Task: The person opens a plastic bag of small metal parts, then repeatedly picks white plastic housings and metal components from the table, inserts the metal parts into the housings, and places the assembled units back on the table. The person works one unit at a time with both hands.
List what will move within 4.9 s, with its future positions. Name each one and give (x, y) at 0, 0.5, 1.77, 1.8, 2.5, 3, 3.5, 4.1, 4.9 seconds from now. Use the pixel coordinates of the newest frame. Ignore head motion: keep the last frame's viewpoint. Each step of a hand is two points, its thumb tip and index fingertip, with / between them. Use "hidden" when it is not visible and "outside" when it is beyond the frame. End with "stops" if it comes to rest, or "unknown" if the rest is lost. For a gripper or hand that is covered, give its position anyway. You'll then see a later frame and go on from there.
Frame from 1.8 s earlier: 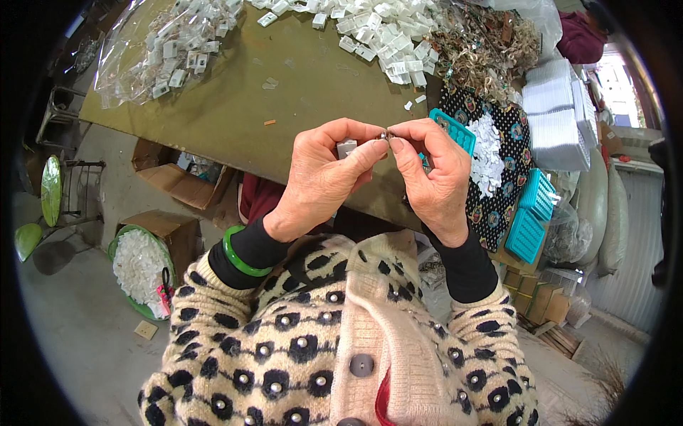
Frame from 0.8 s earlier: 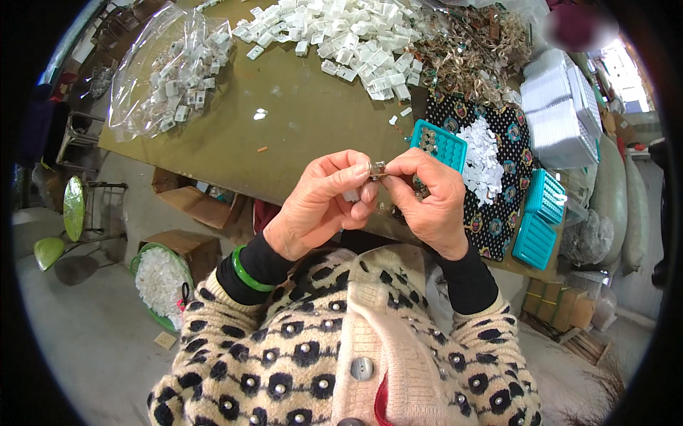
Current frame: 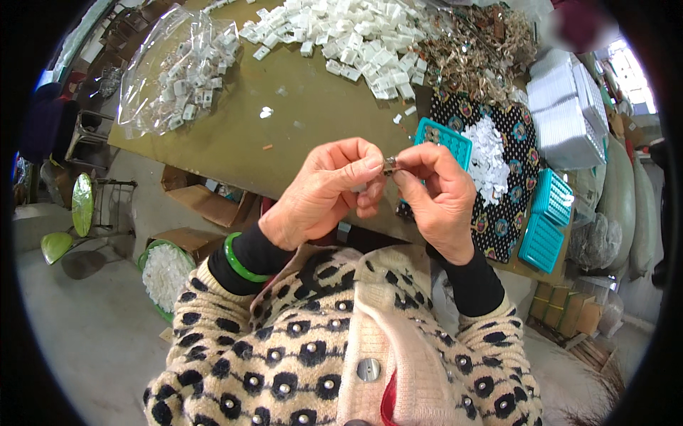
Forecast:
small circuit board with coiled wire: (390, 166) (386, 169) (391, 158) (391, 159) (374, 159) (365, 161) (359, 160) (363, 161) (357, 164)
white hinged plastic housing: hidden hidden (376, 150) (376, 152) (363, 155) (358, 154) (355, 150) (354, 151) (346, 150)
white hinged plastic housing: (360, 186) hidden (342, 161) (343, 162) (325, 164) (322, 167) (320, 164) (325, 168) (323, 172)
left hand: (374, 157)/(375, 170) (335, 78)/(333, 74) (364, 163)/(373, 138) (364, 165)/(373, 140) (349, 166)/(359, 142) (352, 172)/(353, 143) (344, 168)/(347, 145) (356, 167)/(347, 155) (344, 161)/(340, 140)
right hand: (396, 173)/(401, 165) (395, 174)/(398, 169) (400, 164)/(404, 161) (399, 166)/(403, 162) (385, 164)/(386, 163) (370, 167)/(375, 161) (368, 165)/(369, 167) (375, 177)/(378, 173) (365, 171)/(360, 182)

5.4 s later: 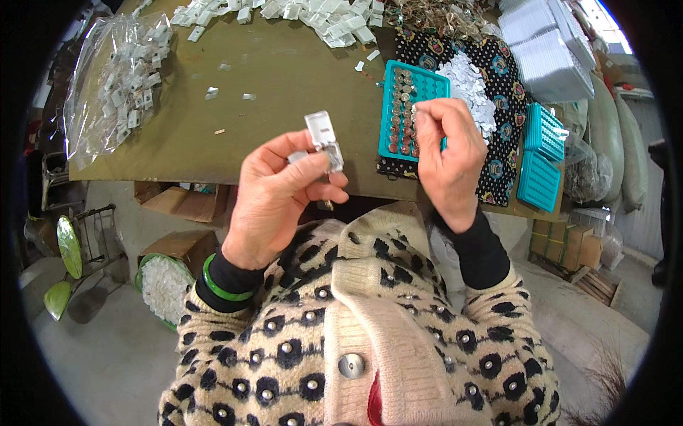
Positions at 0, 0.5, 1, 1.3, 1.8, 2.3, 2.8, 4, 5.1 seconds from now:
small circuit board with coiled wire: (330, 162) (346, 155) (360, 131) (354, 128) (356, 135) (341, 146) (360, 119) (351, 140) (354, 137)
white hinged plastic housing: (324, 143) (350, 143) (359, 115) (356, 114) (357, 121) (344, 129) (364, 105) (354, 124) (363, 130)
white hinged plastic housing: (298, 158) (330, 151) (328, 134) (318, 137) (319, 143) (324, 146) (329, 150) (310, 148) (324, 145)
button cell battery: hidden hidden hidden (380, 123) (360, 129) (363, 127) (366, 126) hidden (361, 148)
button cell battery: hidden hidden hidden hidden hidden hidden (412, 89) (352, 135) (360, 135)
left hand: (318, 152)/(328, 139) (352, 161)/(352, 146) (358, 135)/(358, 110) (353, 139)/(353, 112) (355, 143)/(352, 121) (344, 141)/(339, 127) (347, 115)/(362, 99) (339, 138)/(345, 123) (344, 136)/(348, 126)
right hand: (419, 115)/(424, 108) (416, 111)/(422, 106) (419, 92)/(420, 89) (389, 130)/(392, 117) (373, 131)/(368, 122) (420, 75)/(413, 67) (419, 93)/(417, 86) (361, 134)/(359, 126) (373, 124)/(375, 111)

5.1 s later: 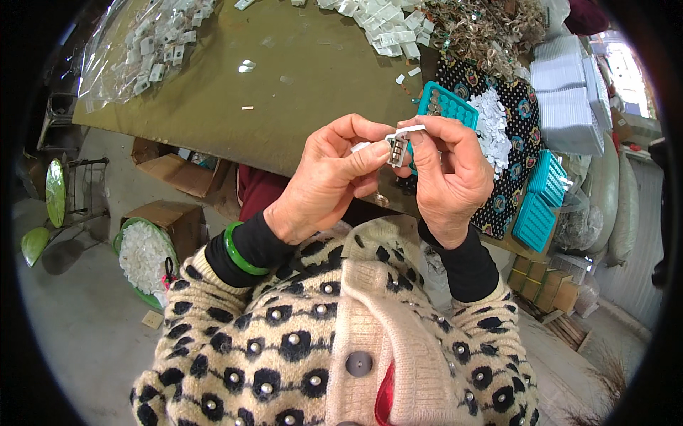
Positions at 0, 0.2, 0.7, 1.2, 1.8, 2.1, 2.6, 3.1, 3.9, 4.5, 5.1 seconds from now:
small circuit board with coiled wire: (392, 147) (396, 147) (385, 179) hidden hidden hidden hidden hidden hidden hidden hidden
white hinged plastic housing: (400, 143) (403, 144) (396, 155) (382, 157) (380, 154) (388, 163) (401, 170) (393, 169) (387, 173) (379, 153) outside
white hinged plastic housing: (361, 148) (364, 147) hidden hidden (351, 152) (358, 156) (367, 161) (355, 162) (345, 165) (341, 148) (114, 13)
small clear plastic pull tab: hidden hidden hidden hidden (487, 177) (482, 178) (427, 171) (403, 168) (397, 171) hidden hidden
left hand: (384, 144)/(387, 135) (393, 148)/(388, 135) (384, 137)/(384, 148) (364, 137)/(375, 144) (369, 150)/(367, 142) (376, 155)/(379, 146) (391, 161)/(398, 151) (379, 158)/(391, 150) (373, 163)/(384, 155) (375, 142)/(379, 135) outside
right hand: (409, 139)/(415, 127) (411, 133)/(417, 124) (382, 159)/(397, 132) (366, 169)/(383, 126) (490, 180)/(494, 174) (483, 183)/(485, 177) (433, 174)/(439, 169) (408, 169)/(417, 166) (405, 175)/(407, 171) (428, 74)/(429, 69) (411, 51)/(411, 39)

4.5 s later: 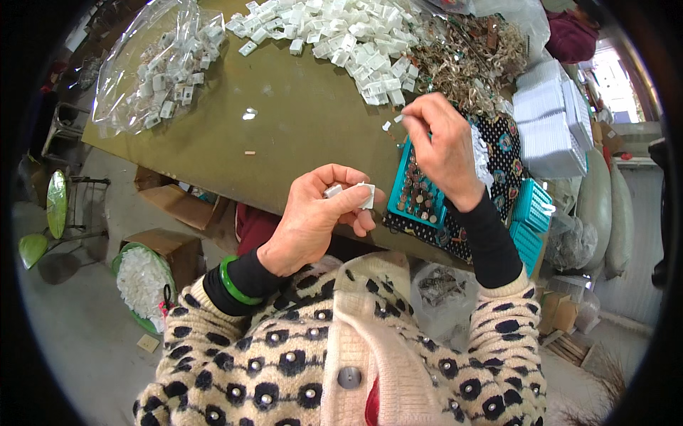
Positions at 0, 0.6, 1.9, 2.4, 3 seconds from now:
white hinged plastic housing: (366, 196) (153, 21) hidden hidden hidden
white hinged plastic housing: (333, 192) (131, 47) (330, 154) (328, 153) (335, 142)
small circuit board with coiled wire: hidden hidden hidden (440, 68) (419, 105)
left hand: (362, 187)/(367, 179) (162, 19)/(162, 9) (341, 170)/(343, 143) (341, 167)/(335, 149) (353, 156)/(343, 144)
right hand: (411, 120)/(412, 116) (397, 96)/(397, 85) (419, 56)/(409, 46) (449, 50)/(450, 52) (442, 89)/(440, 91)

